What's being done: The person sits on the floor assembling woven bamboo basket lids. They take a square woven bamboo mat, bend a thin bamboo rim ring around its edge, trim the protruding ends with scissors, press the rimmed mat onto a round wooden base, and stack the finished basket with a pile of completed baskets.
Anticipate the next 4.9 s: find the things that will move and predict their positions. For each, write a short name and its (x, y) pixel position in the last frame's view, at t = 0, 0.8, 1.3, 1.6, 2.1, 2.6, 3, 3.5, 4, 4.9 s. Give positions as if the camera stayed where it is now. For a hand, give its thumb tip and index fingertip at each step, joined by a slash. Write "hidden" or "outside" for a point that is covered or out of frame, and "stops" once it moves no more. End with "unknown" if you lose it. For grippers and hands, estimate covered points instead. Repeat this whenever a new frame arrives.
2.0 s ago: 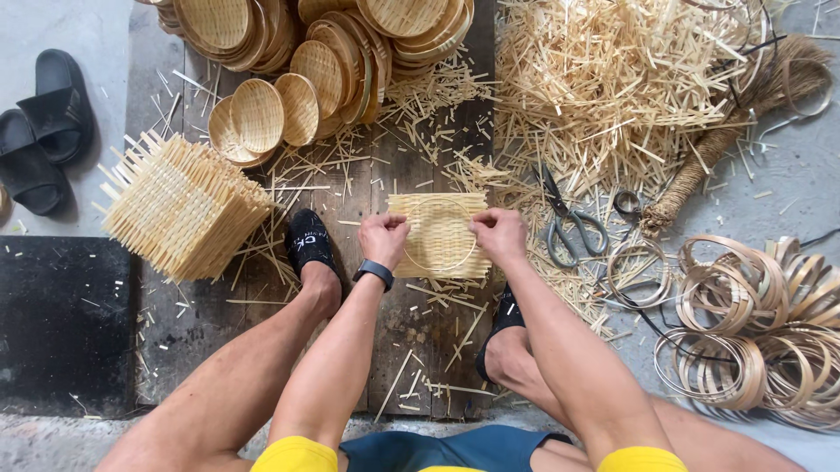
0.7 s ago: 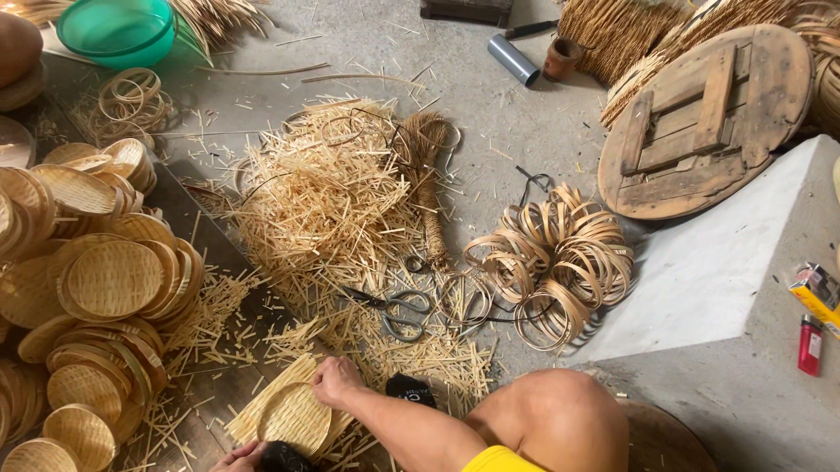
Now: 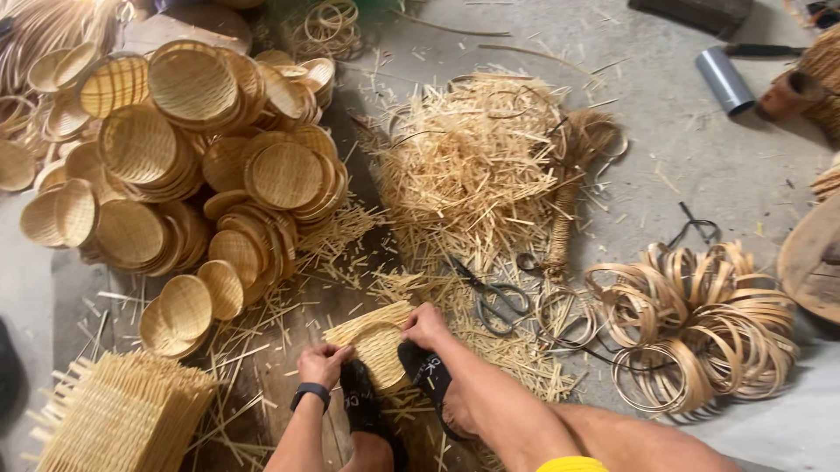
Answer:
woven bamboo mat: (375, 345) (391, 342) (387, 346) (381, 346) (382, 348) (390, 342) (385, 353) (393, 341) (394, 341) hidden
large metal scissors: (488, 294) (488, 294) (488, 294) (488, 294) (488, 294) (488, 294) (476, 298) (458, 321) (448, 315) (438, 318)
left hand: (354, 341)/(344, 346) (373, 311)/(375, 310) (378, 303)/(377, 313) (364, 305)/(360, 309) (371, 325)/(363, 312) (392, 384)/(394, 371) (408, 365)/(387, 336) (412, 362)/(392, 324) (410, 356)/(389, 321) (414, 344)/(382, 323)
right hand: (396, 334)/(399, 327) (386, 368)/(392, 390) (391, 316)/(401, 323) (369, 308)/(377, 307) (379, 296)/(384, 292) (507, 302)/(513, 299) (489, 323)/(494, 295) (460, 337)/(475, 312) (459, 319)/(466, 302) (451, 326)/(463, 308)

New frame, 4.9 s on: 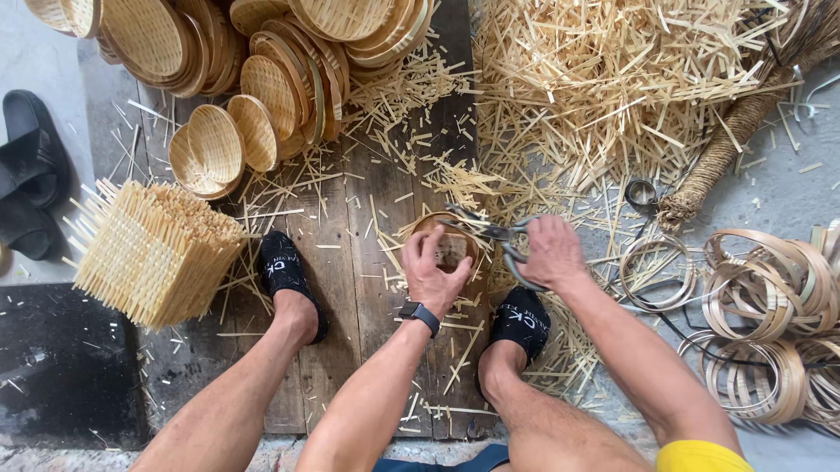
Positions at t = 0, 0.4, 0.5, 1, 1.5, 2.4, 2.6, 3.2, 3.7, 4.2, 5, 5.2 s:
round wooden mold with block handle: (444, 246) (444, 243) (439, 246) (439, 245) (441, 243) (447, 249) (446, 248) (457, 262) (460, 258) (450, 252) (470, 229) (463, 234)
large metal scissors: (504, 236) (500, 236) (506, 236) (513, 236) (511, 232) (507, 233) (535, 221) (562, 205) stops
left hand: (467, 259)/(437, 225) (461, 267)/(454, 224) (456, 269)/(456, 222) (453, 263)/(432, 218) (438, 270)/(465, 233) (444, 278)/(463, 268) (444, 279)/(465, 259) (454, 229)/(449, 219) (445, 221)/(441, 218) (427, 250)/(440, 253) (446, 207)/(446, 200) (443, 209)/(449, 207)
right hand: (516, 248)/(538, 232) (524, 245)/(538, 226) (535, 239)/(541, 232) (525, 243)/(540, 235) (522, 244)/(541, 223) (525, 241)/(541, 231) (537, 233)/(562, 233) (470, 241)/(474, 240) (481, 234)/(487, 234) (468, 252)/(479, 256) (459, 239)/(476, 231) (456, 244)/(464, 236)

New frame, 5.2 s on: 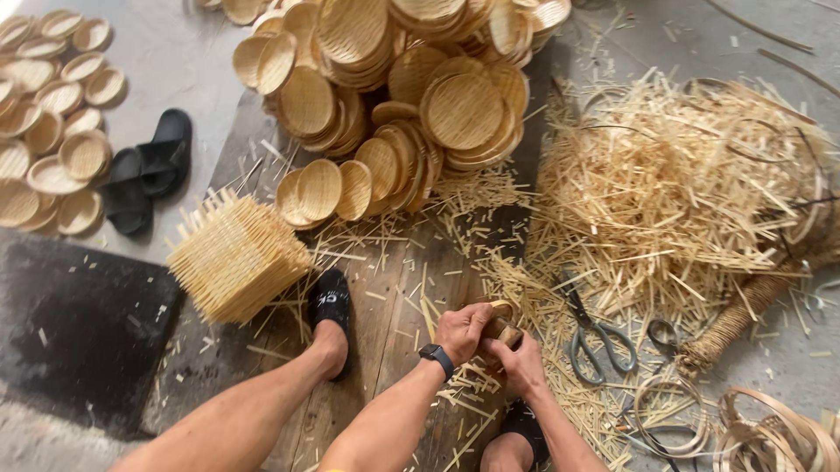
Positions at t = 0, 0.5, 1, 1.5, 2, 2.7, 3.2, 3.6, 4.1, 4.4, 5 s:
woven bamboo mat: (497, 312) (416, 289) (304, 124) (317, 175) stops
thin bamboo rim ring: (497, 312) (416, 289) (304, 124) (317, 175) stops
round wooden mold with block handle: (503, 332) (503, 353) (479, 333) (473, 326) (464, 327) (468, 326) (468, 326) (468, 326) (468, 326) hidden hidden
woven bamboo mat: (223, 254) (223, 254) (223, 254) (223, 254) (141, 327) (154, 321) (155, 322) (157, 325) (170, 175) (472, 336) (461, 340)
left hand: (488, 306)/(490, 306) (392, 240)/(393, 278) (458, 303)/(465, 324) (381, 272)/(355, 233) (250, 261)/(173, 248) (203, 315)/(212, 341) (212, 335)/(179, 326) (188, 333)/(159, 326) (174, 257)/(177, 219) (426, 359)/(468, 346) (437, 330)/(431, 324)
right hand: (487, 340)/(494, 336) (521, 359)/(511, 350) (503, 344)/(489, 324) (499, 326)/(496, 316) (487, 332)/(482, 329) (508, 343)/(496, 344) (516, 364)/(514, 364) (519, 366)/(516, 364) (536, 353)/(519, 349) (508, 329)/(507, 321) (490, 339)/(494, 335)

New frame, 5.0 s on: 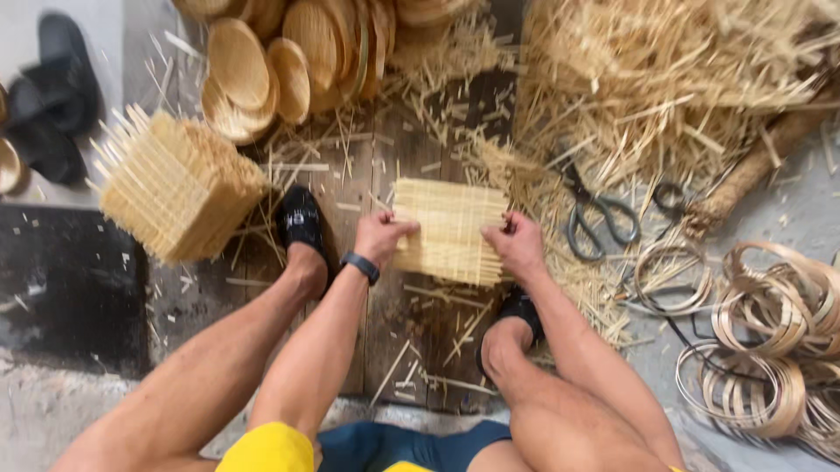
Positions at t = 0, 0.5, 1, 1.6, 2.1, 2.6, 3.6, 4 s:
woven bamboo mat: (449, 231) (449, 231) (439, 239) (433, 241) (453, 249) (453, 249) (453, 249) (446, 231)
thin bamboo rim ring: (672, 278) (672, 278) (672, 278) (671, 305) (548, 356) (455, 209) (453, 253) (450, 215)
left hand: (422, 224)/(415, 219) (419, 219)/(410, 211) (431, 281)/(456, 246) (441, 285)/(453, 231) (512, 180)/(507, 254) (408, 147)/(446, 191) (438, 174)/(434, 188) (424, 209)/(416, 202)
right hand: (480, 225)/(485, 220) (481, 222)/(495, 209) (484, 238)/(497, 228) (700, 290)/(702, 289) (526, 272)/(528, 258) (451, 185)/(462, 183) (492, 185)/(497, 215) (489, 216)/(498, 210)

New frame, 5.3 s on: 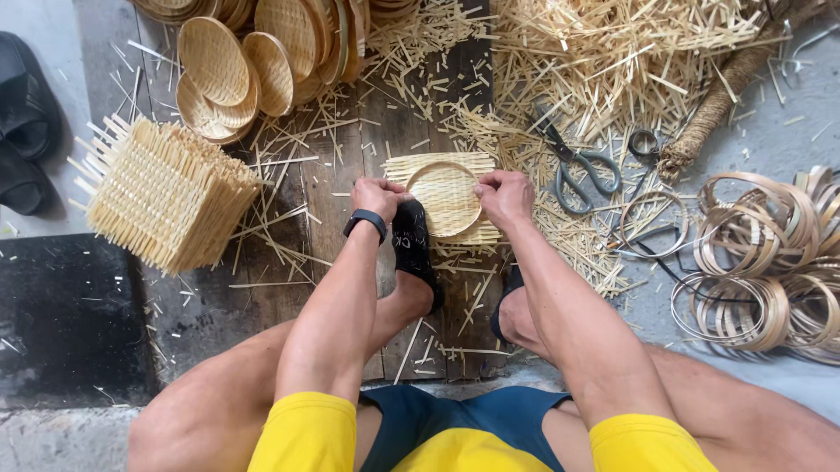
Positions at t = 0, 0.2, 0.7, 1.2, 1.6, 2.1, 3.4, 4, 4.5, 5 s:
round wooden mold with block handle: hidden hidden hidden hidden hidden (471, 175) (455, 196) (465, 197) stops
large metal scissors: (574, 163) (574, 163) (574, 163) (574, 163) (574, 163) (574, 163) (526, 223) (533, 202) (529, 192) (518, 190)
woven bamboo mat: (442, 198) (442, 197) (453, 194) (453, 198) (448, 204) hidden (456, 194) (465, 191) hidden hidden
left hand: (411, 188)/(403, 184) (416, 182)/(409, 181) (460, 152)/(458, 143) (459, 153)/(452, 155) (462, 153)/(455, 165) (455, 187)/(456, 178) (469, 218)/(455, 177) (484, 222)/(466, 185) (478, 219)/(470, 180) (456, 224)/(480, 188)
right hand: (472, 183)/(475, 179) (474, 183)/(476, 178) (467, 198)/(471, 203) (447, 223)/(447, 243) (463, 174)/(472, 189) (682, 131)/(705, 136) (507, 237)/(522, 258) (546, 210)/(559, 202) (532, 206)/(557, 192) (530, 202)/(549, 190)

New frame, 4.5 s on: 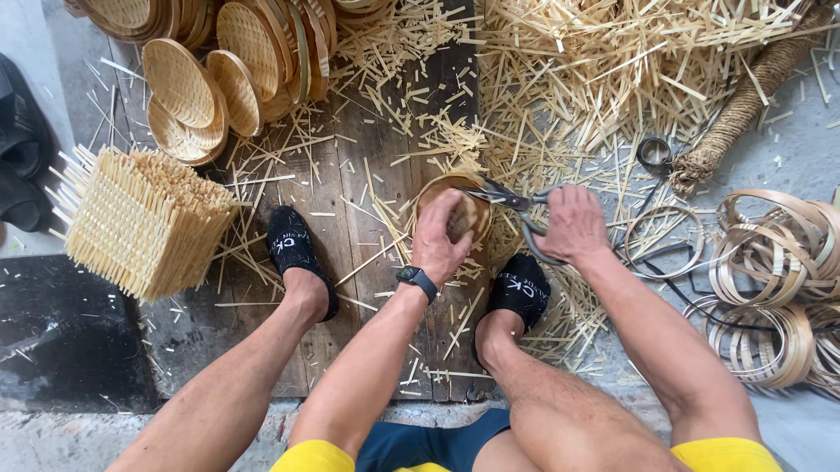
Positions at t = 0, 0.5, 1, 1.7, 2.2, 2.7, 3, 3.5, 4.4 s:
round wooden mold with block handle: (454, 212) (452, 217) (444, 217) (440, 209) (439, 211) (438, 210) (443, 211) (447, 225) (450, 231)
large metal scissors: (522, 206) (511, 203) (516, 201) (506, 198) (506, 199) (517, 199) (507, 198) (581, 170) (581, 170)
left hand: (467, 234)/(457, 194) (443, 241)/(467, 203) (423, 245)/(460, 217) (447, 228)/(429, 182) (438, 230)/(456, 187) (445, 239)/(466, 212) (442, 244)/(470, 221) (445, 182)/(444, 177) (431, 240)/(435, 238)
right hand: (528, 218)/(556, 204) (527, 214)/(547, 201) (544, 199)/(548, 196) (521, 214)/(541, 192) (529, 206)/(539, 193) (539, 204)/(550, 200) (527, 210)/(542, 200) (510, 212)/(526, 193) (473, 226)/(481, 232)

